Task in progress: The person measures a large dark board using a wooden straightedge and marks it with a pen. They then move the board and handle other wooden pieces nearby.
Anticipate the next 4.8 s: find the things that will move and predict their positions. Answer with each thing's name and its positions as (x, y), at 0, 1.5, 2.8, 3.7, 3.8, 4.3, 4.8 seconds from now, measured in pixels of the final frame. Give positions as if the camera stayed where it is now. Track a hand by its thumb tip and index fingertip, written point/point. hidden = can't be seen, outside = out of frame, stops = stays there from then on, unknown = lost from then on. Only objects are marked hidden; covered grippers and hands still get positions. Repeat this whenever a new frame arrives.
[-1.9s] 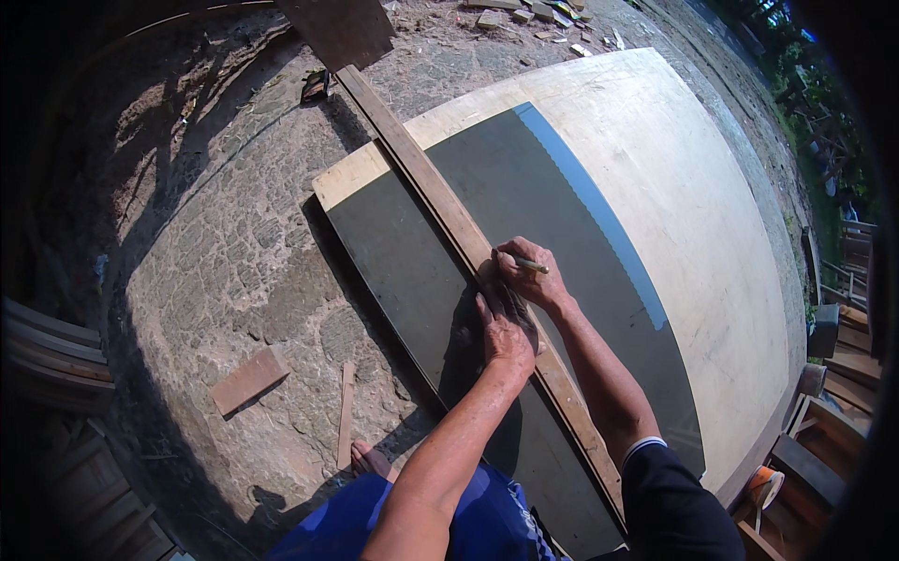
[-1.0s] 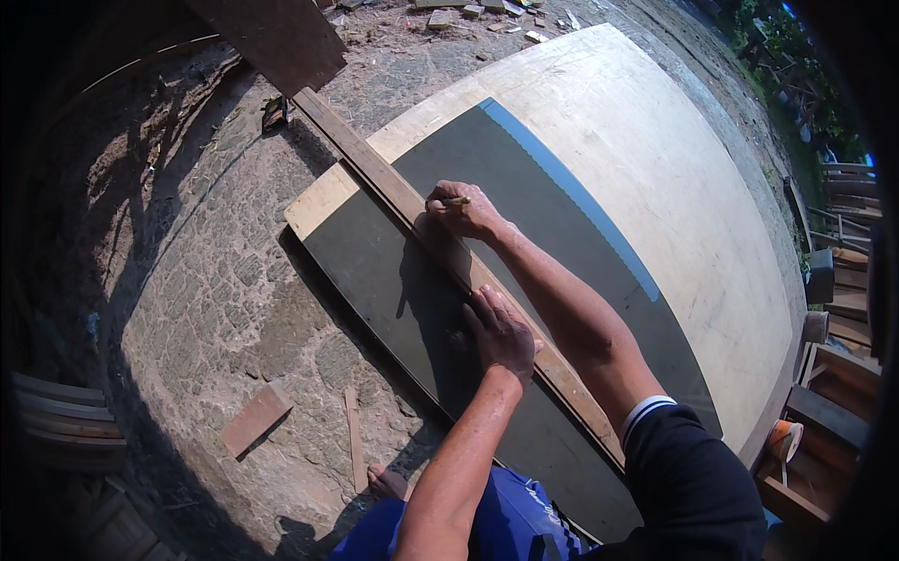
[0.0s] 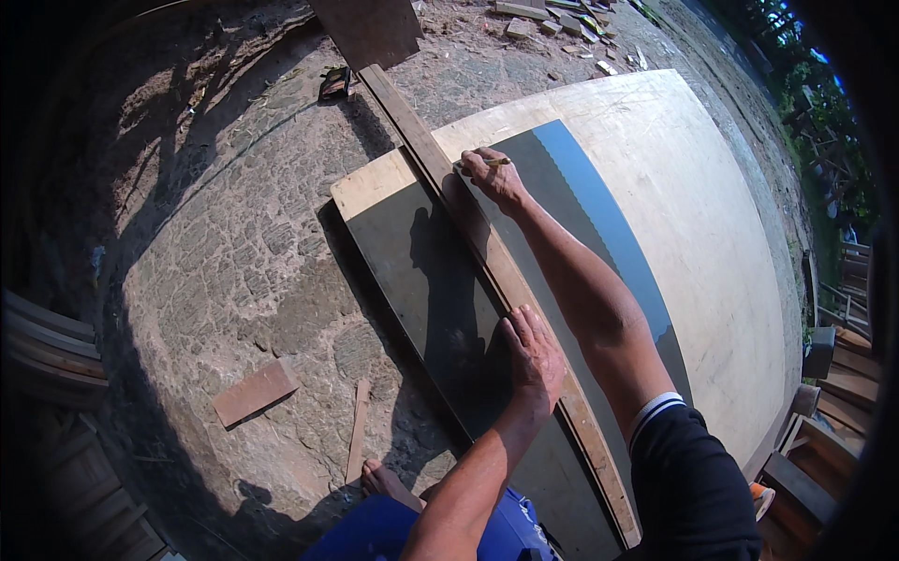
pen-shaped brass glass cutter: (487, 163) (475, 171) (470, 172) (467, 165) (467, 165) (467, 166) (514, 234)
right hand: (465, 156)/(465, 165) (460, 165)/(458, 168) (455, 168)/(455, 172) (454, 164)/(453, 166) (455, 164)/(454, 166) (456, 165)/(454, 168) (498, 226)/(494, 228)

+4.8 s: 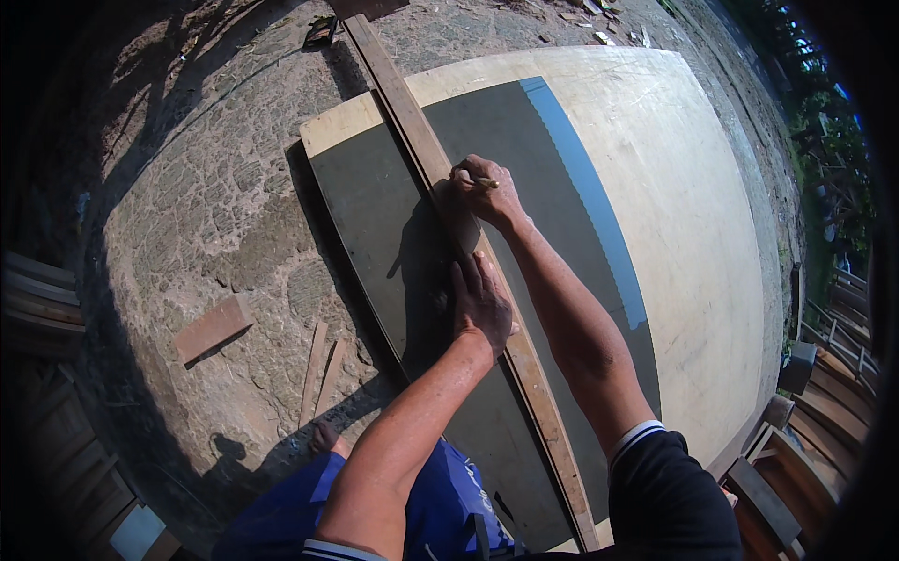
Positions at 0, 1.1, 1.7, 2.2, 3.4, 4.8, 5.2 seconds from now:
pen-shaped brass glass cutter: (479, 182) (566, 402) (567, 395) (569, 395) (564, 391) (586, 478) (587, 478)
left hand: (512, 324)/(489, 271) (505, 315)/(494, 284) (519, 354)/(501, 302) (527, 378)/(509, 342) (522, 387)/(514, 362) (556, 444)/(531, 421) (557, 454)/(541, 414)
right hand: (463, 172)/(460, 175) (553, 389)/(548, 381) (553, 383)/(547, 378) (555, 382)/(549, 375) (554, 387)/(547, 380) (580, 472)/(574, 466) (580, 472)/(574, 466)

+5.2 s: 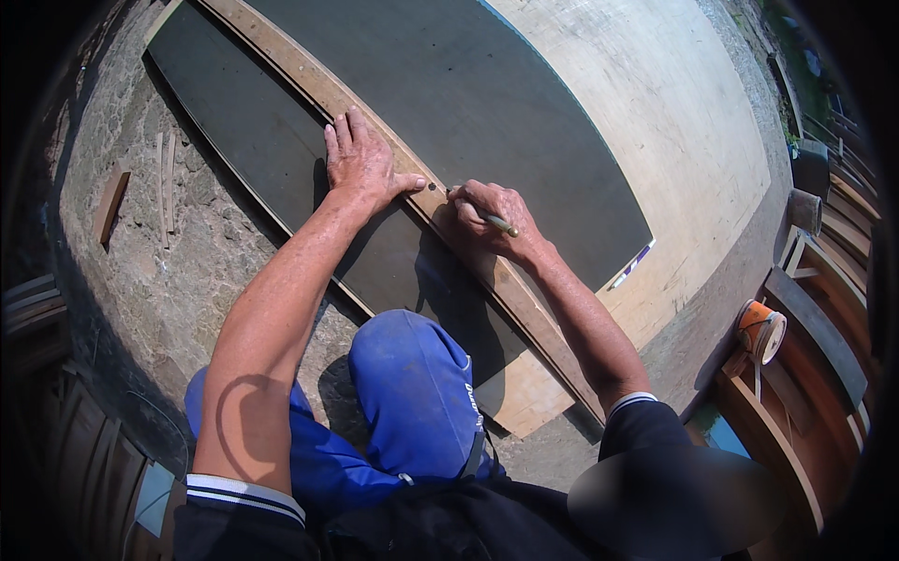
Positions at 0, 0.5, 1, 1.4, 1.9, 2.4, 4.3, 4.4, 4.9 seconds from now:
long wooden straightedge: (362, 123) (362, 123) (362, 123) (362, 123) (362, 123) (365, 103) (578, 40) (576, 40) outside
pen-shaped brass glass cutter: (490, 217) (491, 218) (544, 293) (586, 356) (588, 357) (542, 337) (644, 156) (639, 151) (635, 148)
right hand: (467, 202)/(458, 199) (464, 204)/(459, 199) (522, 283)/(514, 269) (565, 340)/(561, 333) (570, 345)/(566, 338) (547, 331)/(554, 310) (644, 170)/(653, 151) (639, 167)/(646, 148) (636, 157)/(642, 139)

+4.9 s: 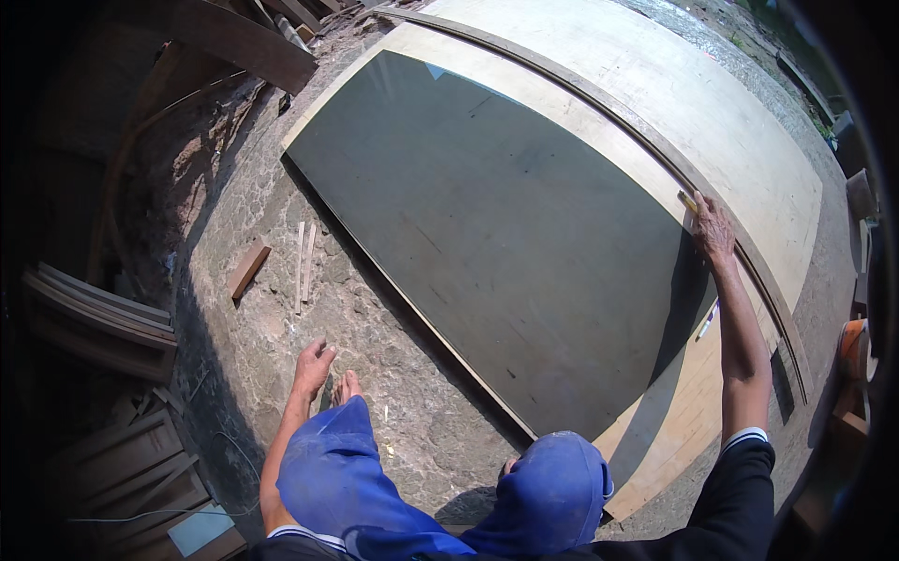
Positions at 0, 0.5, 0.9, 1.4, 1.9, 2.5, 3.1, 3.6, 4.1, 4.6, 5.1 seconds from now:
pen-shaped brass glass cutter: (690, 203) (706, 220) stops
large dark tinted glass sheet: (499, 224) (476, 207) (461, 200) (465, 193) (465, 197) (516, 255) (501, 253) (490, 273) (484, 283) (450, 239) (443, 246)
left hand: (333, 349)/(322, 337) (358, 285)/(359, 282) (358, 248)/(367, 252) (369, 243)/(371, 255) (368, 243)/(369, 250) (364, 234)/(370, 238) (366, 221)/(366, 228) (350, 260)/(349, 267) (335, 277)/(343, 287) (325, 247)/(342, 245) (320, 264)/(336, 262)
right hand: (696, 214)/(696, 195) (624, 195)/(634, 177) (628, 185)/(644, 170) (622, 191)/(635, 179) (631, 244)/(654, 217) (555, 505)/(570, 503) (523, 418)/(522, 412) (504, 453)/(502, 448) (495, 476)/(491, 469) (531, 483)/(536, 469) (536, 492)/(541, 480)

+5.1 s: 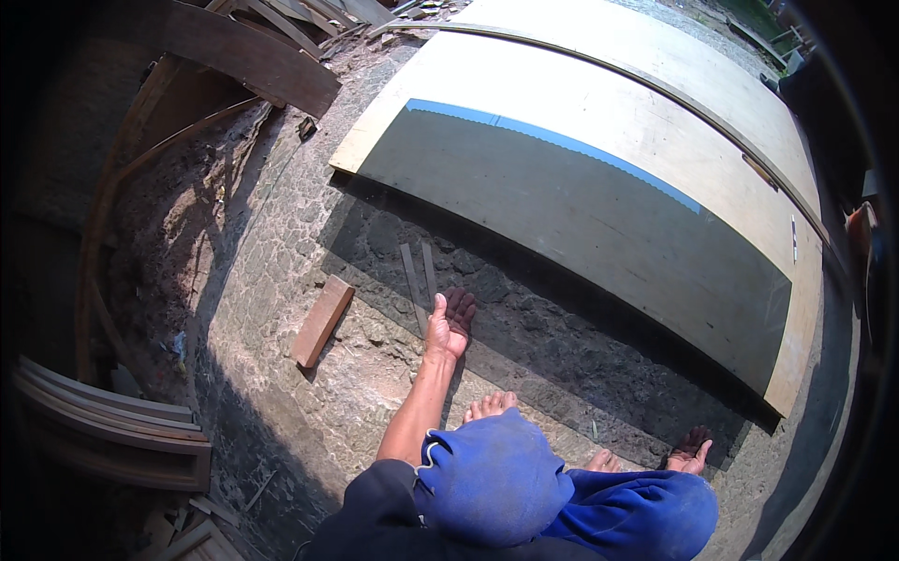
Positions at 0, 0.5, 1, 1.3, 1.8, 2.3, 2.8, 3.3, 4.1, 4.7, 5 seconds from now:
large dark tinted glass sheet: (565, 245) (564, 249) (623, 288) (628, 289) (626, 294) (624, 295) (622, 295) (623, 294) (567, 257) stops
left hand: (435, 293)/(451, 289) (433, 298)/(449, 293) (415, 291)/(433, 284) (410, 287)/(428, 281) (406, 284)/(424, 278) (406, 284)/(424, 279) (405, 282)/(425, 278) (407, 282)/(424, 277) (420, 289)/(440, 290) stops
right hand: (711, 443)/(709, 432) (708, 447)/(707, 435) (698, 446)/(694, 437) (705, 448)/(701, 437) (698, 454)/(696, 443) (700, 456)/(695, 444) (703, 459)/(695, 444) (700, 460)/(693, 446) (707, 467)/(701, 450) stops

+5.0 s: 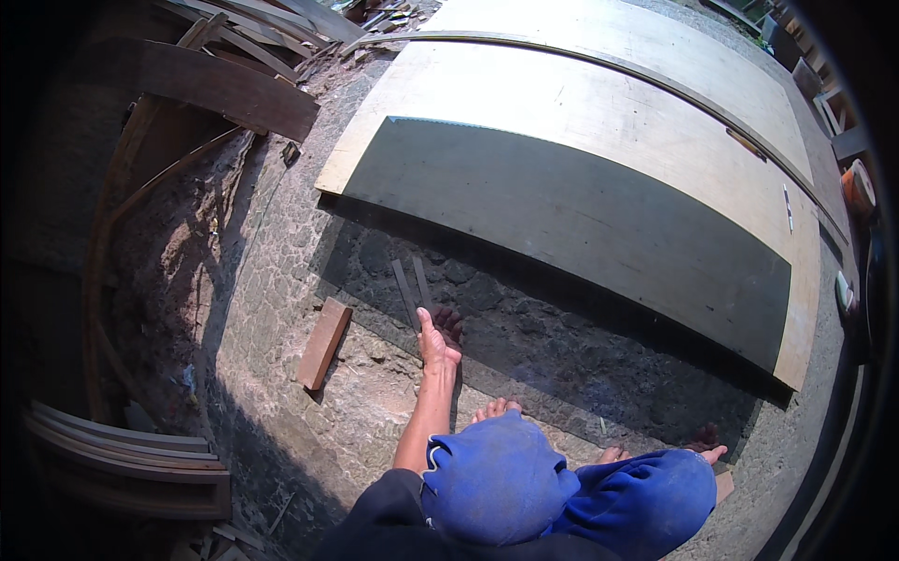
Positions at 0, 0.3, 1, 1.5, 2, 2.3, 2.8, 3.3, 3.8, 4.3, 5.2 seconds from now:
large dark tinted glass sheet: (559, 255) (567, 261) (619, 285) (613, 284) (613, 285) (614, 287) (603, 279) (622, 281) (606, 273) (617, 283) (557, 252)
short flat wooden plank: (723, 487) (723, 487) (723, 487) (723, 487) (723, 487) (723, 487) (723, 487) (723, 487) (708, 515) (681, 550) (681, 550)
left hand: (416, 307)/(438, 307) (412, 309)/(434, 309) (398, 297)/(421, 297) (385, 293)/(410, 302) (388, 295)/(406, 306) (387, 294)/(405, 306) (390, 294)/(414, 302) (391, 292)/(418, 301) (387, 291)/(407, 301) (386, 293)/(414, 297) (396, 301)/(425, 305)
right hand: (723, 450)/(715, 432) (723, 450)/(715, 432) (717, 449)/(705, 433) (715, 454)/(700, 431) (715, 453)/(700, 431) (715, 454)/(699, 432) (716, 455)/(703, 432) (714, 453)/(700, 431) (705, 488)/(694, 479) (712, 455)/(698, 436) (728, 448)/(712, 430)

